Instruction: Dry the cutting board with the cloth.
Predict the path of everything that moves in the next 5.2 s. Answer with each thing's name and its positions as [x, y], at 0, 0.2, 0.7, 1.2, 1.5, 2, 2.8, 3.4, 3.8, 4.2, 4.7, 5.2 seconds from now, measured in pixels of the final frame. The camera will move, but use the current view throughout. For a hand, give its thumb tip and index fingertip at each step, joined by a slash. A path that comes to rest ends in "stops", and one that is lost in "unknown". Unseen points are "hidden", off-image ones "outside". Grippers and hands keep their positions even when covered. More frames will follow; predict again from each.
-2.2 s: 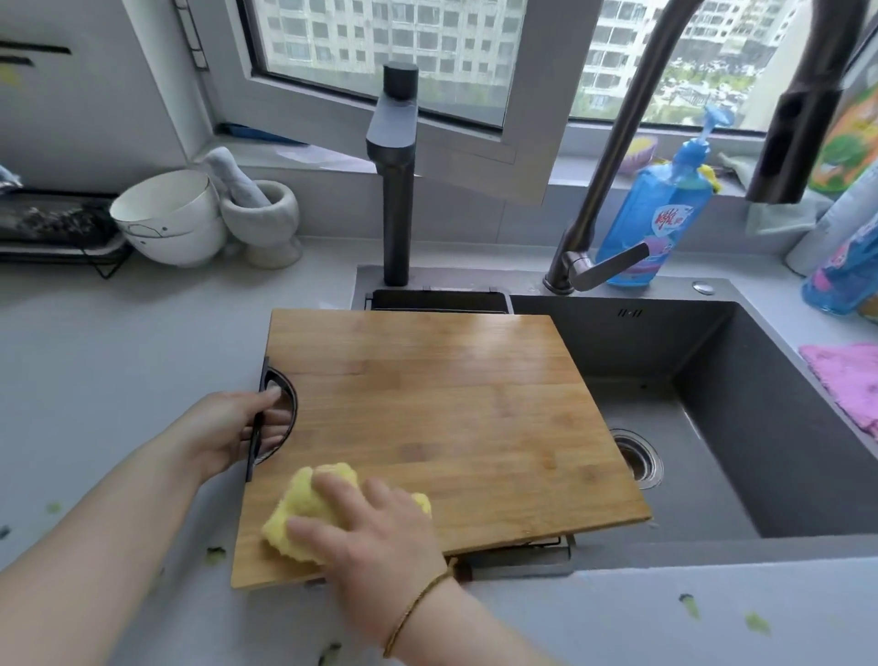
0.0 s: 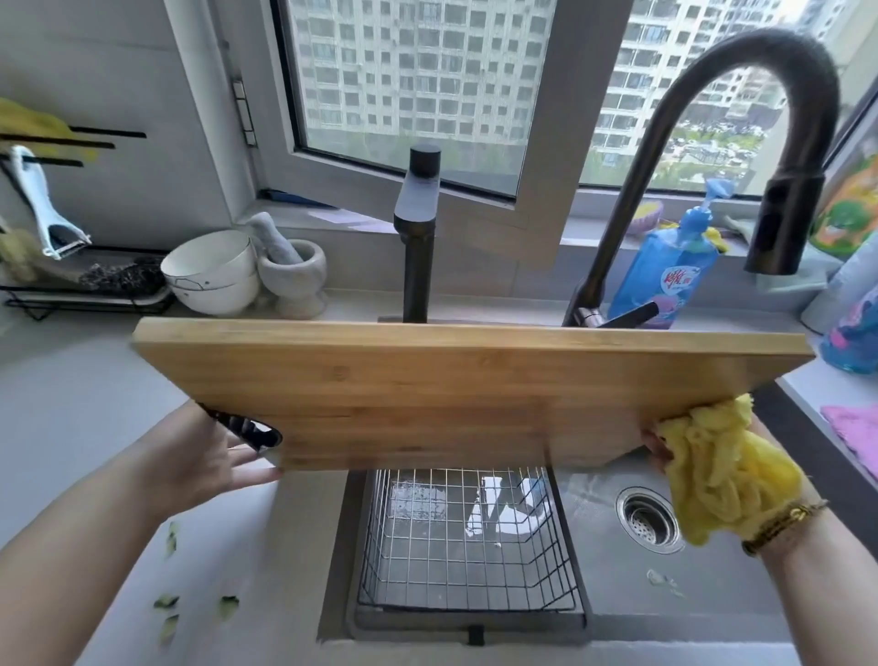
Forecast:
bamboo cutting board with black handle: hidden hidden hidden [439, 472] [436, 474] [438, 472] [437, 468] [450, 463] [454, 462] [444, 468] [446, 473] [450, 474]
yellow cloth: hidden hidden hidden [637, 507] [638, 510] [507, 423] [501, 388] [556, 374] [372, 435] [572, 439] [614, 487] [471, 500]

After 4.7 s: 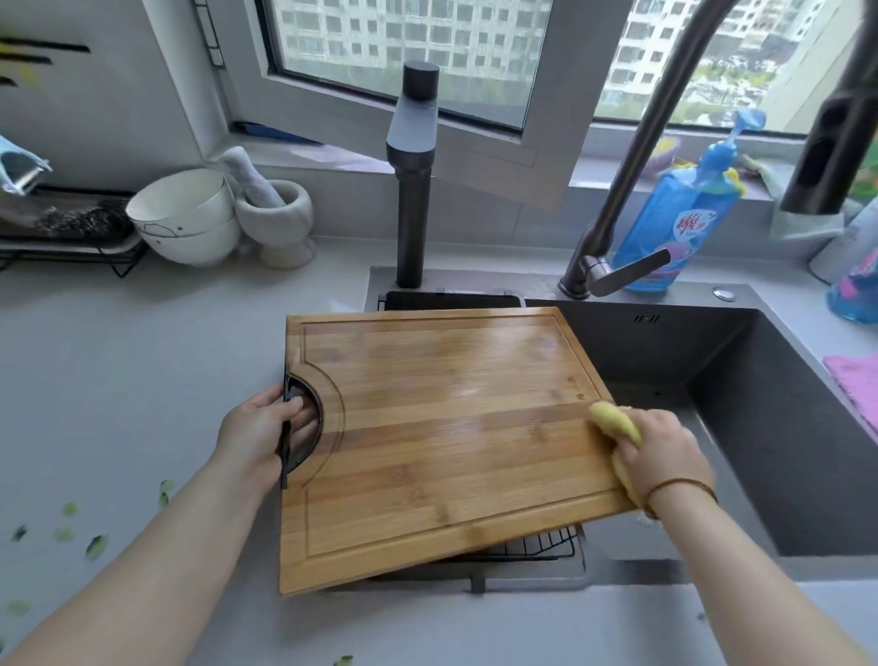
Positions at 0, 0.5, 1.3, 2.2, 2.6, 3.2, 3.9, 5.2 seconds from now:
yellow cloth: [617, 439] [473, 456] [567, 323] [550, 315] [365, 346] [563, 348] [627, 429] [427, 130]
left hand: [307, 402]/[308, 377] [308, 406]/[311, 381] [291, 401]/[285, 377] [298, 378]/[280, 360] [296, 388]/[286, 365] [352, 383]/[302, 352] [355, 377]/[319, 349] [355, 96]/[350, 104]
right hand: [614, 412]/[608, 391] [472, 467]/[459, 426] [564, 301]/[566, 292] [547, 315]/[554, 302] [350, 331]/[346, 326] [555, 337]/[554, 321] [606, 393]/[624, 393] [474, 144]/[468, 129]

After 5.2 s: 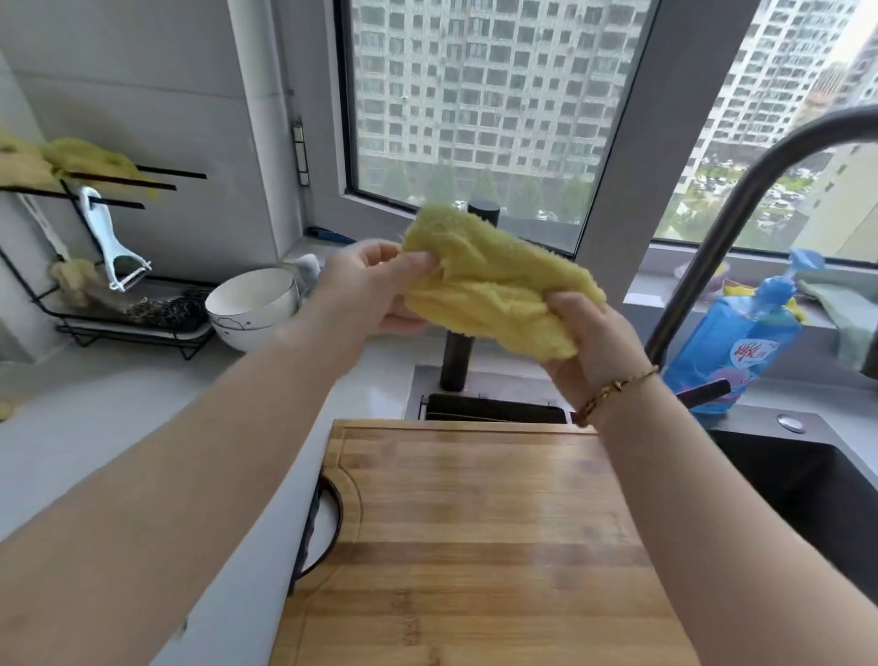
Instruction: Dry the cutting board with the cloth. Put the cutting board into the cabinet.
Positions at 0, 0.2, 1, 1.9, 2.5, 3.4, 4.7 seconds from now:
bamboo cutting board with black handle: [480, 556] [480, 556] [480, 556] [477, 550] [333, 610] hidden hidden
yellow cloth: [494, 282] [491, 238] [474, 265] stops
left hand: [430, 250]/[425, 256] [433, 215]/[437, 230] [382, 311]/[392, 329] [308, 506]/[308, 501] outside unknown
right hand: [536, 291]/[531, 279] [530, 224]/[529, 230] [540, 333]/[527, 347] [630, 547]/[645, 554] [518, 516]/[523, 484] outside outside

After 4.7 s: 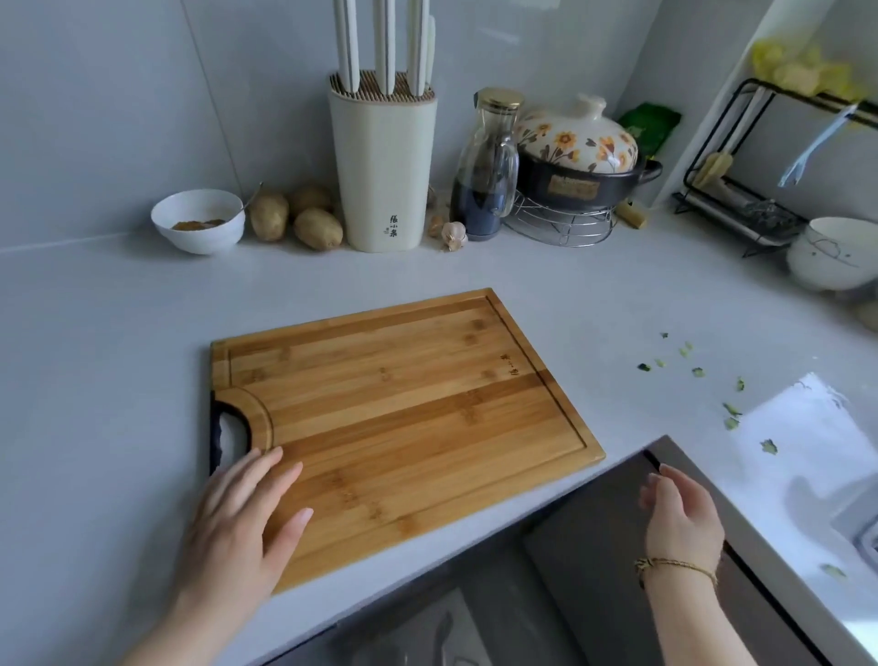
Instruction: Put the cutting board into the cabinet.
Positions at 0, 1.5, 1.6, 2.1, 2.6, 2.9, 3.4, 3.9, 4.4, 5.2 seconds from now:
bamboo cutting board with black handle: [388, 416] [388, 416] [388, 416] [388, 416] [388, 416] [388, 416] [388, 416] [391, 417] [395, 467] outside
grey cabinet door with black top edge: hidden outside outside outside outside outside [685, 542] stops
left hand: [314, 487]/[292, 480] [325, 564]/[293, 527] [366, 577]/[338, 528] [451, 541]/[440, 482] [466, 556]/[425, 508] [490, 543]/[430, 509] [445, 522]/[447, 471] [298, 371]/[277, 334] [297, 485]/[277, 408] outside
right hand: [661, 478]/[656, 463] [497, 662]/[550, 624] outside/[590, 655] outside outside outside outside/[634, 653] [438, 534]/[438, 536] [456, 557]/[459, 572] outside

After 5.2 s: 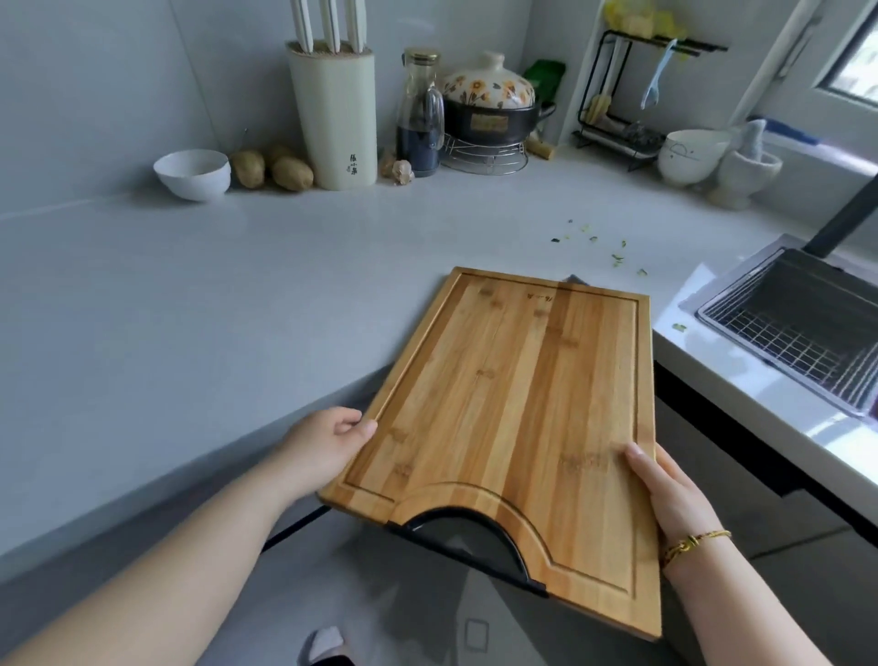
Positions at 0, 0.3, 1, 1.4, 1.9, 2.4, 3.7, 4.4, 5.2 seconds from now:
bamboo cutting board with black handle: [514, 412] [616, 515] [493, 517] [444, 484] [435, 475] [421, 460] [410, 433] [398, 407] [382, 404]
left hand: [373, 416]/[364, 405] [458, 516]/[469, 526] [388, 548]/[400, 549] [364, 532]/[376, 531] [372, 525]/[381, 519] [383, 512]/[390, 512] [377, 484]/[383, 483] [379, 472]/[386, 477] [392, 470]/[382, 427]
right hand: [622, 439]/[615, 430] [751, 555]/[734, 538] [575, 518]/[568, 516] [511, 477]/[509, 475] [491, 454]/[495, 457] [471, 430]/[479, 427] [473, 479]/[465, 480] [442, 429]/[434, 430] [441, 383]/[452, 371]

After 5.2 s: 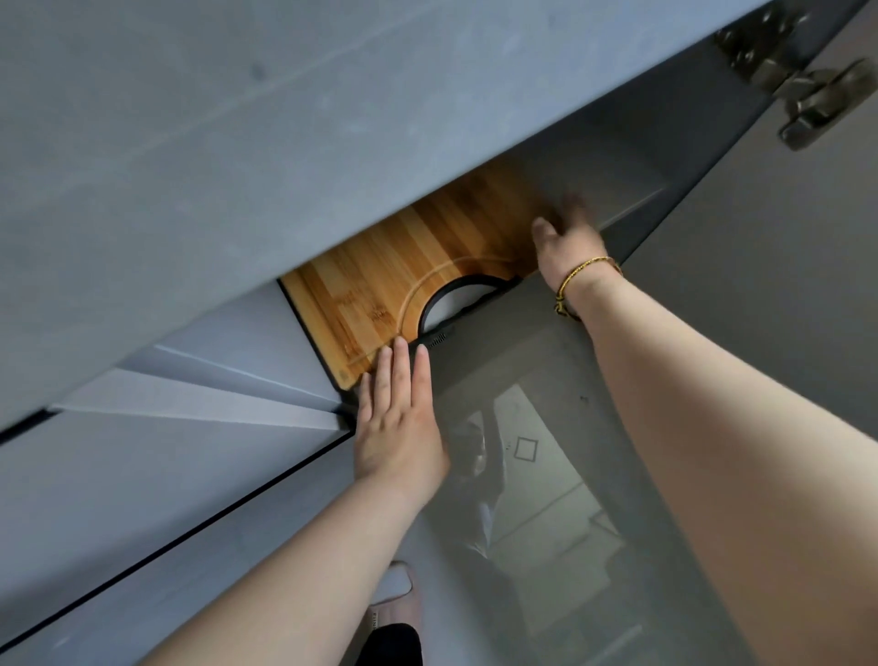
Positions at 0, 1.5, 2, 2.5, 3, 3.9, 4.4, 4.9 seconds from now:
bamboo cutting board with black handle: [405, 268] [653, 234] [653, 234] [653, 234] [653, 234] hidden hidden hidden
grey cabinet door with black top edge: [782, 261] [782, 261] [782, 261] outside outside [582, 309] [585, 283] [524, 305]

